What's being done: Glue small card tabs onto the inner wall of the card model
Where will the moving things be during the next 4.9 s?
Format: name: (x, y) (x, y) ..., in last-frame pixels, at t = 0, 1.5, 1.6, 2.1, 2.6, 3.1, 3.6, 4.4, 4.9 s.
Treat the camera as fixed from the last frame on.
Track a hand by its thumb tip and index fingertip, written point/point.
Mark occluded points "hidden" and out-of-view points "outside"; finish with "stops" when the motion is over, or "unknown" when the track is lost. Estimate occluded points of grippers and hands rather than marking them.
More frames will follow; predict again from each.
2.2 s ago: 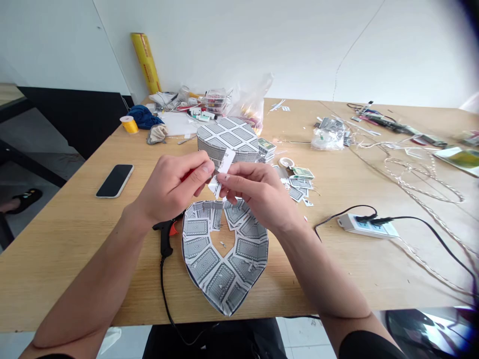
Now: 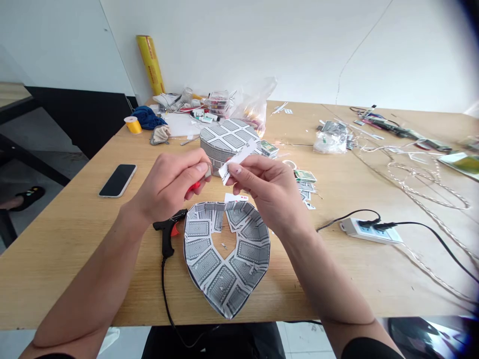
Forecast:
red utility knife: (198, 183) (202, 183) (208, 177) (214, 174) (215, 174) (217, 177) stops
left hand: (204, 164)/(206, 183) (206, 165)/(207, 183) (209, 166)/(207, 185) (212, 168)/(206, 188) (212, 171)/(205, 192) (215, 173)/(205, 195) stops
right hand: (225, 167)/(227, 169) (225, 170)/(232, 178) (223, 171)/(227, 180) (219, 178)/(226, 182) (220, 177)/(227, 183) (224, 170)/(228, 179) (225, 171)/(231, 178) (223, 169)/(228, 177) (235, 161)/(239, 170)

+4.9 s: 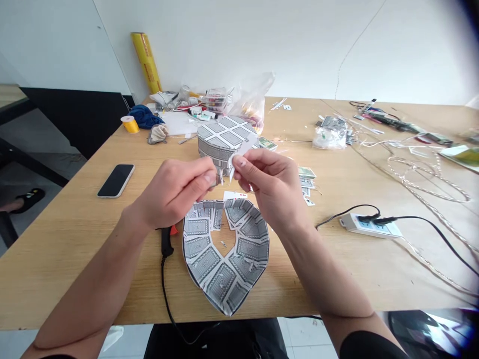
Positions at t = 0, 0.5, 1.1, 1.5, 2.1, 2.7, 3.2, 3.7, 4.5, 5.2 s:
white playing card strip: (239, 154) (230, 159) (232, 158) (234, 156) (231, 159) stops
left hand: (215, 174)/(205, 196) (212, 165)/(204, 187) (216, 173)/(208, 193) (216, 168)/(210, 190) (213, 163)/(205, 189) (213, 165)/(207, 187) (212, 168)/(208, 187) (211, 170)/(206, 191) stops
right hand: (231, 158)/(235, 167) (219, 168)/(225, 178) (224, 166)/(227, 174) (227, 162)/(233, 173) (222, 167)/(227, 179) stops

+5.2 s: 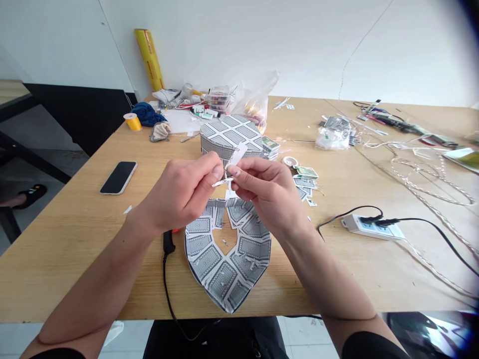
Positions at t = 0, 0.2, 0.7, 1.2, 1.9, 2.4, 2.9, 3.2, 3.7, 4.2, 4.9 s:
white playing card strip: (236, 158) (236, 158) (236, 157) (247, 150) (239, 157) (241, 154) (237, 154) (237, 155) (230, 166) (226, 170) (231, 171)
red utility knife: (224, 174) (224, 175) (224, 176) (227, 177) (228, 177) (221, 169) (202, 176) (197, 174) (209, 176) (214, 173) (202, 174)
left hand: (219, 171)/(213, 190) (221, 171)/(210, 192) (220, 173)/(209, 195) (224, 174)/(215, 195) (222, 173)/(215, 194) (216, 164)/(213, 185) (233, 181)/(216, 180) (229, 180)/(211, 175) (216, 158)/(212, 177) (216, 163)/(211, 183) (221, 167)/(208, 190)
right hand: (226, 167)/(230, 176) (226, 167)/(230, 176) (225, 167)/(230, 177) (242, 153)/(245, 164) (228, 167)/(233, 173) (232, 161)/(236, 172) (229, 165)/(232, 169) (229, 163)/(231, 172) (220, 181)/(226, 176) (223, 175)/(229, 171) (225, 168)/(231, 178)

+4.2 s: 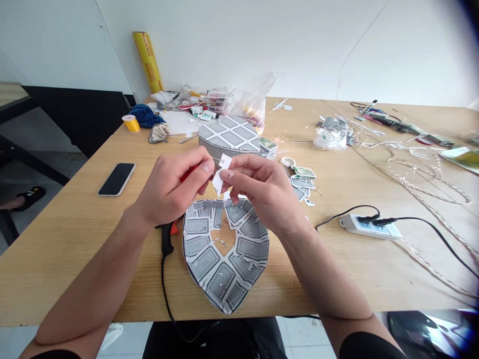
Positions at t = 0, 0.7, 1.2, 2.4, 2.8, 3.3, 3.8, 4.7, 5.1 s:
red utility knife: (210, 175) (199, 175) (196, 176) (212, 174) (216, 175) (219, 183) (217, 182) (220, 171) (219, 173)
left hand: (212, 164)/(207, 184) (216, 168)/(204, 192) (216, 171)/(205, 193) (213, 169)/(203, 191) (214, 171)/(204, 193) (219, 180)/(203, 201) (215, 176)/(207, 197) stops
right hand: (218, 176)/(225, 172) (220, 169)/(226, 179) (215, 172)/(224, 180) (218, 169)/(227, 178) (218, 170)/(228, 178) (220, 165)/(229, 176) (223, 163)/(233, 175) (220, 167)/(228, 178) (219, 168)/(227, 176)

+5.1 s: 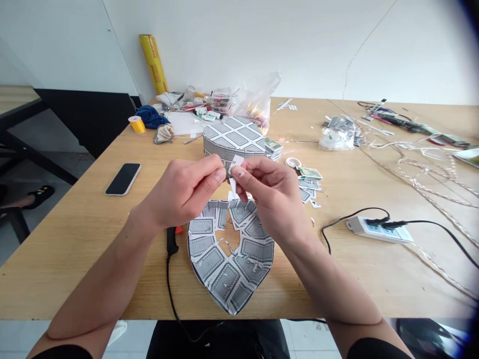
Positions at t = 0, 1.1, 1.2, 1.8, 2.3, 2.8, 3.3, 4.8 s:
white playing card strip: (234, 170) (236, 169) (236, 168) (239, 166) (237, 166) (250, 162) (233, 166) (237, 181)
red utility knife: (226, 174) (229, 174) (229, 173) (231, 176) (230, 173) (244, 196) (220, 171) (212, 177)
left hand: (223, 173)/(213, 195) (226, 173)/(215, 194) (227, 172)/(216, 194) (228, 176)/(216, 196) (231, 172)/(220, 195) (238, 189)/(228, 209) (221, 166)/(218, 184) (225, 173)/(216, 194)
right hand: (227, 169)/(235, 177) (229, 169)/(236, 176) (228, 170)/(235, 176) (230, 168)/(237, 175) (229, 166)/(237, 172) (247, 152)/(252, 168) (226, 173)/(234, 176) (229, 177)/(238, 180)

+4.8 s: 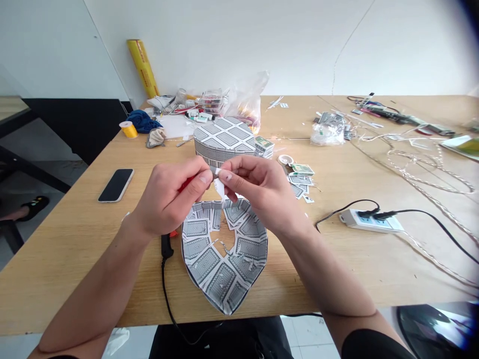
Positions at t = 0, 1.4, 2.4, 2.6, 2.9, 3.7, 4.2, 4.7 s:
white playing card strip: (219, 182) (219, 177) (220, 175) (221, 174) (215, 178) (211, 180) (215, 180) (221, 172)
red utility knife: (197, 178) (213, 182) (202, 200) (206, 197) (209, 188) (185, 176) (195, 176) (203, 173)
left hand: (209, 174)/(202, 195) (212, 178)/(205, 198) (215, 172)/(208, 195) (216, 178)/(203, 201) (212, 177)/(205, 198) (202, 168)/(202, 184) (205, 170)/(200, 190) (205, 171)/(200, 191)
right hand: (209, 178)/(221, 181) (212, 165)/(220, 173) (218, 162)/(224, 168) (218, 159)/(224, 169) (210, 165)/(218, 172) (206, 177)/(214, 175) (209, 173)/(216, 176) (218, 163)/(222, 170)

